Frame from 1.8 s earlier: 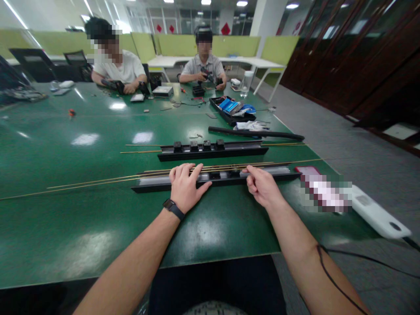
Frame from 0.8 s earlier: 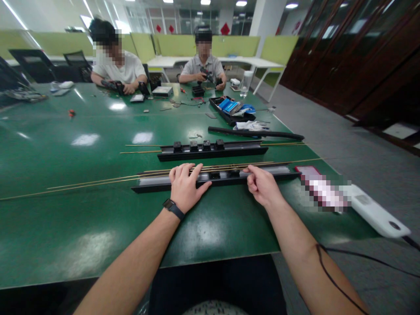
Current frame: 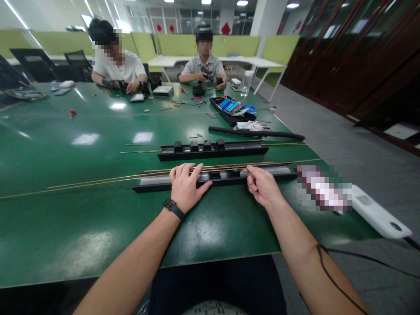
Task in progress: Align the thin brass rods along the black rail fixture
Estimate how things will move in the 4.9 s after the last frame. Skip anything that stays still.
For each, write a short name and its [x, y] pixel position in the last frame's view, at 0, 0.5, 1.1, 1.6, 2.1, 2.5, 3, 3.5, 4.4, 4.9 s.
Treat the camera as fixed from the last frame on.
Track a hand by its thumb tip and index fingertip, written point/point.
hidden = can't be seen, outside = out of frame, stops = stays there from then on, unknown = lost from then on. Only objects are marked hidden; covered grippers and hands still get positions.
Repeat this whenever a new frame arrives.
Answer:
long thin brass rod: [144, 177] [145, 177] [146, 176] [146, 176] [147, 176] [148, 176] [151, 176] [152, 176] [155, 175] [160, 175]

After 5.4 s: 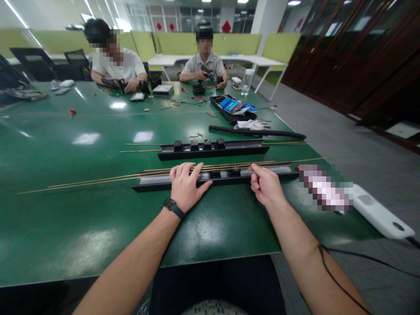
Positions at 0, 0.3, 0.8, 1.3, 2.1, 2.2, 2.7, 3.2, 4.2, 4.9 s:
long thin brass rod: [164, 173] [166, 173] [171, 172] [177, 171] [184, 170] [183, 170] [188, 170] [192, 169] [197, 169] [203, 169]

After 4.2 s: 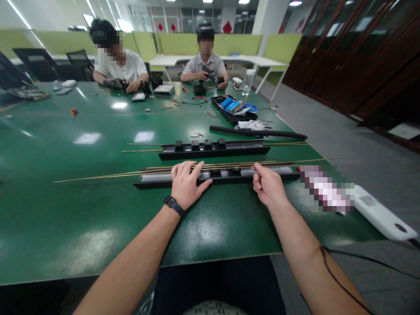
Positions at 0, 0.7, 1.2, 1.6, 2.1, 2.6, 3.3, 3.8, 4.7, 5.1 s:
long thin brass rod: [198, 169] [204, 169] [209, 169] [214, 168] [218, 168] [221, 168] [227, 168] [229, 167] [235, 168] [240, 168]

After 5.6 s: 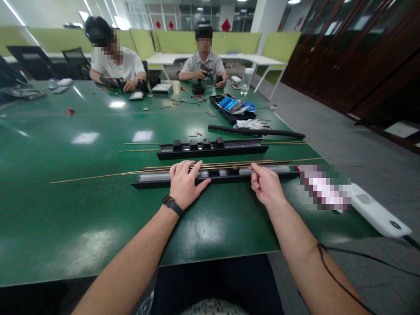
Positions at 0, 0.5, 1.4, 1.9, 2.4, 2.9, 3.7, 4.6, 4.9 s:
long thin brass rod: [242, 166] [246, 166] [248, 166] [250, 165] [254, 165] [257, 165] [257, 166] [260, 165] [260, 165]

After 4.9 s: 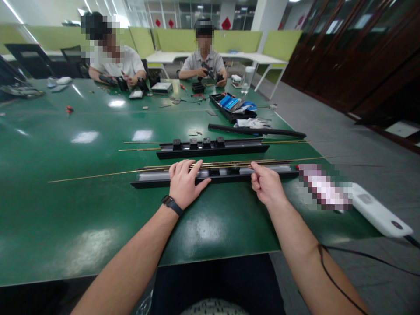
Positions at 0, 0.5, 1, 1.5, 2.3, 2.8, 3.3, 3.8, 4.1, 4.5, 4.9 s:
long thin brass rod: [261, 164] [264, 165] [265, 165] [266, 165] [266, 165] [268, 164] stops
right hand: [251, 161]/[251, 167] [255, 160]/[255, 167] [255, 160]/[256, 167] [251, 161]/[251, 167] [254, 161]/[255, 167] [258, 160]/[259, 167] [265, 161]/[265, 167] [257, 161]/[257, 167] [262, 161]/[263, 167] [256, 161]/[257, 167] [261, 160]/[262, 167]

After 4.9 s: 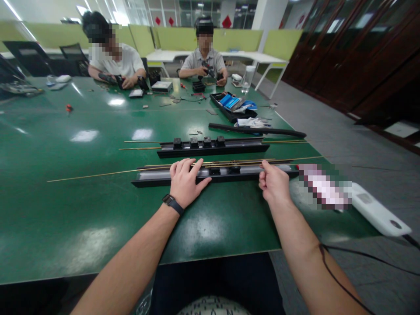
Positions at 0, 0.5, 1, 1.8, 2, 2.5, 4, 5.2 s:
left hand: [209, 177]/[203, 161] [209, 178]/[203, 161] [209, 178]/[203, 161] [209, 177]/[205, 161] [209, 178]/[205, 160] [209, 177]/[205, 161] [208, 178]/[205, 160] [217, 191]/[218, 168]
right hand: [262, 159]/[263, 167] [259, 160]/[261, 167] [265, 160]/[267, 166] [254, 159]/[257, 168] [258, 161]/[263, 167] [248, 161]/[253, 169] [247, 162]/[253, 169] [253, 160]/[252, 166]

